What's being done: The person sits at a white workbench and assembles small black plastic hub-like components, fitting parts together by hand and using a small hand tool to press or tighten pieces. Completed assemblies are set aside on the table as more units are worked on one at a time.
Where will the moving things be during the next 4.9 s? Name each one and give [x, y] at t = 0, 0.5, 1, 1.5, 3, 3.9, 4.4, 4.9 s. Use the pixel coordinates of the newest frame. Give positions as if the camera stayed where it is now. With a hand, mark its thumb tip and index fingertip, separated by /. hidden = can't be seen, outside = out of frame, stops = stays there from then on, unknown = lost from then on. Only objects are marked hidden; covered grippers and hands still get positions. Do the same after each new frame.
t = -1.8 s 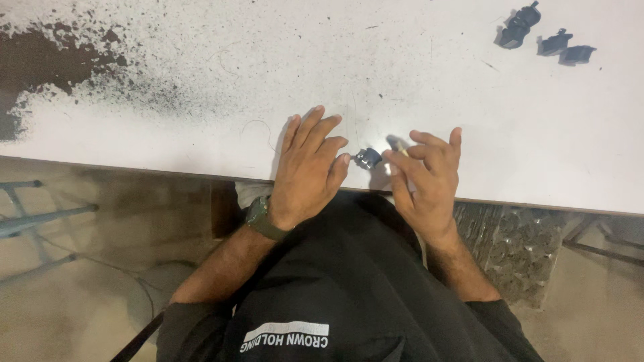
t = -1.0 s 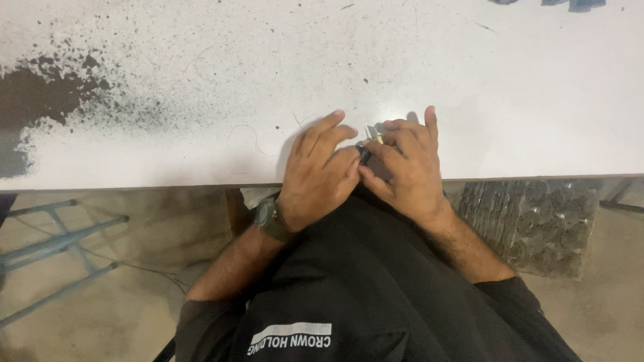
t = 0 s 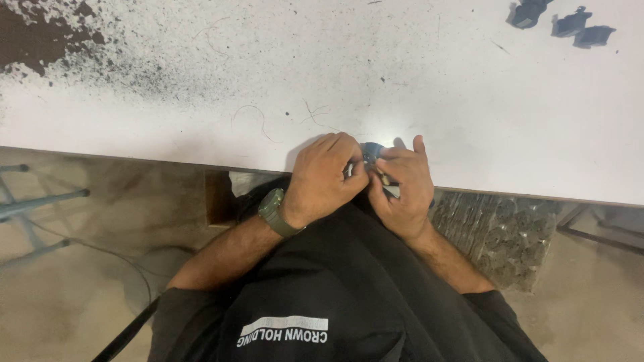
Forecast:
small blade with taped handle: [383, 177] [472, 118] [461, 119] [440, 106] [425, 97] [378, 129] [375, 132] [393, 135]
small black plastic bobbin: [370, 154] [454, 83] [540, 32] stops
small black plastic bobbin: hidden hidden outside [156, 3] [364, 124] [360, 144] stops
left hand: [359, 164]/[351, 160] [299, 80]/[288, 60] outside outside [355, 133]/[363, 110] [368, 226]/[367, 202] [343, 158]/[350, 139] [346, 160]/[342, 148]
right hand: [375, 171]/[381, 163] [459, 124]/[472, 112] [459, 125]/[468, 114] [441, 115]/[449, 101] [422, 118]/[418, 110] [352, 155]/[372, 137] [355, 160]/[369, 141] [369, 160]/[378, 146]

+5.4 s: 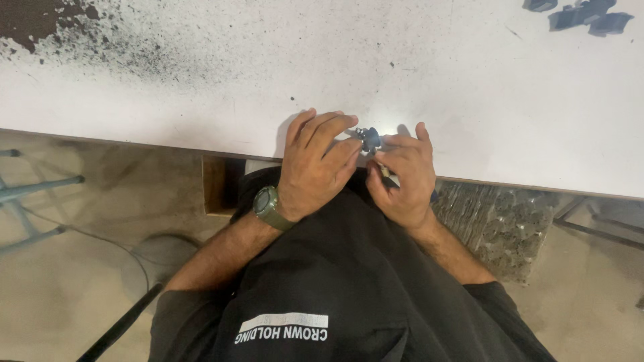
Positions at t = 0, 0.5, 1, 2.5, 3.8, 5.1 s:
small blade with taped handle: [383, 169] [378, 167] [375, 169] [381, 175] [380, 120] [387, 126]
left hand: [355, 151]/[356, 143] [351, 153]/[354, 146] [356, 153]/[356, 148] [355, 152]/[357, 144] [341, 139]/[342, 131] [358, 143]/[357, 135]
right hand: [374, 163]/[381, 157] [370, 161]/[376, 154] [368, 164]/[373, 156] [374, 165]/[379, 164] [357, 155]/[367, 130] [365, 160]/[375, 140]

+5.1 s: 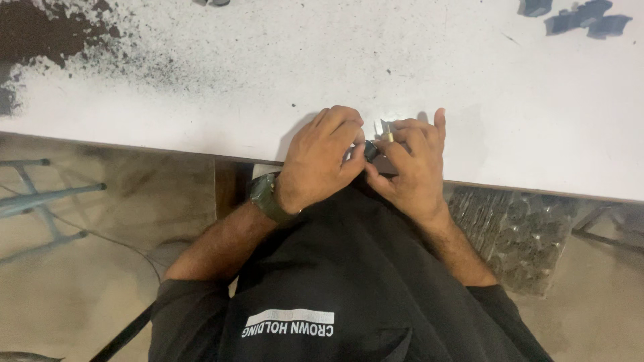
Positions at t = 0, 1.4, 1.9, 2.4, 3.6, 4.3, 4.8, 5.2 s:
small blade with taped handle: [387, 132] [394, 176] [478, 107] [475, 111] [380, 124] [387, 129] [389, 129] [383, 169]
small black plastic bobbin: [369, 151] [375, 147] [584, 12] stops
left hand: [358, 147]/[356, 140] [362, 156]/[353, 152] [237, 10]/outside unknown
right hand: [367, 165]/[376, 145] [382, 162]/[384, 158] [479, 113]/[491, 104] [471, 116]/[473, 106] [364, 162]/[373, 133] [361, 154]/[382, 138] [368, 161]/[383, 140] [375, 169]/[383, 161]

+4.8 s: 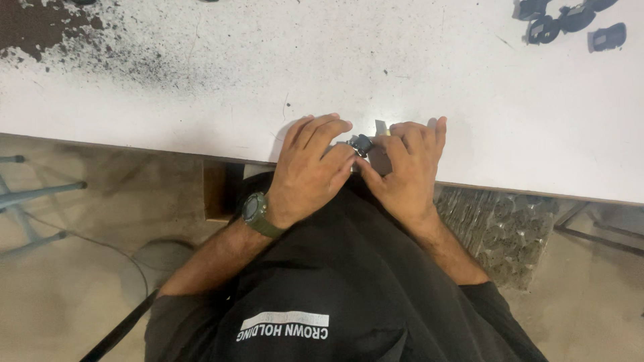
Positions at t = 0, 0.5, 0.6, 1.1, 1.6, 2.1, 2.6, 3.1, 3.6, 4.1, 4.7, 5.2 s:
small blade with taped handle: [382, 130] [377, 170] [377, 171] [379, 177] [373, 170] [373, 168] [381, 170] [378, 170] [366, 170] [365, 166] [374, 128] [367, 141]
small black plastic bobbin: [360, 146] [362, 148] [363, 147] [362, 145] [360, 144] [363, 144] [363, 145] [360, 146] [356, 146] [358, 146] [353, 147] [349, 156]
left hand: [350, 162]/[350, 152] [347, 161]/[347, 154] [347, 162]/[348, 154] [355, 162]/[356, 158] [349, 157]/[348, 152] [351, 158]/[350, 154] [349, 158]/[349, 151] [349, 162]/[348, 153] [345, 161]/[346, 155] [344, 159]/[346, 152] [341, 159]/[338, 133] [340, 157]/[338, 157]
right hand: [361, 162]/[377, 141] [369, 169]/[377, 162] [369, 168]/[373, 162] [367, 167]/[371, 163] [370, 169]/[372, 167] [373, 165]/[372, 166] [376, 167]/[381, 164] [372, 169]/[377, 165] [366, 172]/[370, 170] [369, 163]/[365, 166] [359, 164]/[368, 136] [352, 170]/[358, 149]

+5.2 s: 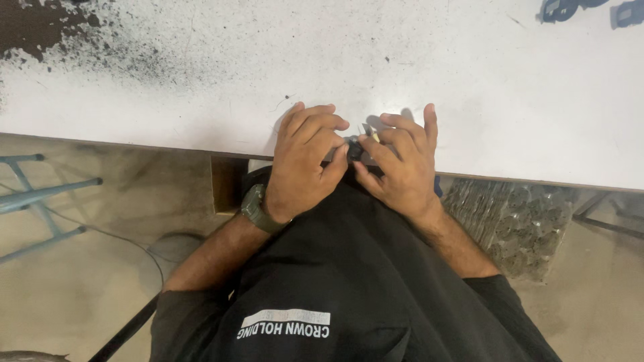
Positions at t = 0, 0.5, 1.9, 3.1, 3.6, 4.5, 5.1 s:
small blade with taped handle: [371, 132] [371, 133] [372, 136] [371, 136] [379, 130] [381, 127] [388, 162]
small black plastic bobbin: [353, 148] [351, 148] [359, 146] [358, 150] [361, 145] [365, 142] [368, 145]
left hand: [343, 149]/[341, 150] [335, 144]/[332, 138] [337, 146]/[335, 144] [343, 147]/[341, 143] [341, 143]/[339, 135] [345, 147]/[341, 140] [350, 146]/[350, 135]
right hand: [357, 162]/[362, 140] [357, 161]/[362, 140] [351, 160]/[364, 144] [354, 163]/[362, 143] [364, 159]/[373, 139] [367, 156]/[375, 133] [378, 160]/[391, 149]

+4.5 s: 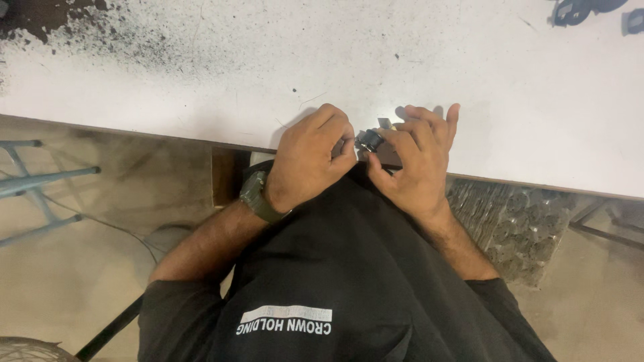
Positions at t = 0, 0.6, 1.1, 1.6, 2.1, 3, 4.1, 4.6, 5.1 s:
small blade with taped handle: [386, 126] [392, 162] [386, 168] [384, 168] [384, 168] [406, 146] [322, 59] [443, 81] [435, 141]
small black plastic bobbin: [370, 140] [372, 143] [371, 144] [371, 141] [370, 142] [375, 128] outside stops
round black stator hub with metal center: outside outside outside outside outside outside outside outside [347, 131]
left hand: [350, 144]/[346, 137] [355, 143]/[356, 133] [356, 147]/[357, 136] [356, 147]/[356, 139] [357, 146]/[356, 140] [347, 139]/[347, 134] [207, 8]/outside [329, 38]/outside [355, 167]/[370, 99]
right hand: [371, 155]/[380, 132] [382, 159]/[396, 149] [373, 162]/[387, 155] [374, 163]/[383, 158] [376, 162]/[383, 157] [401, 150]/[408, 143] [316, 139]/[312, 81] [437, 107]/[440, 92] [425, 145]/[441, 139]

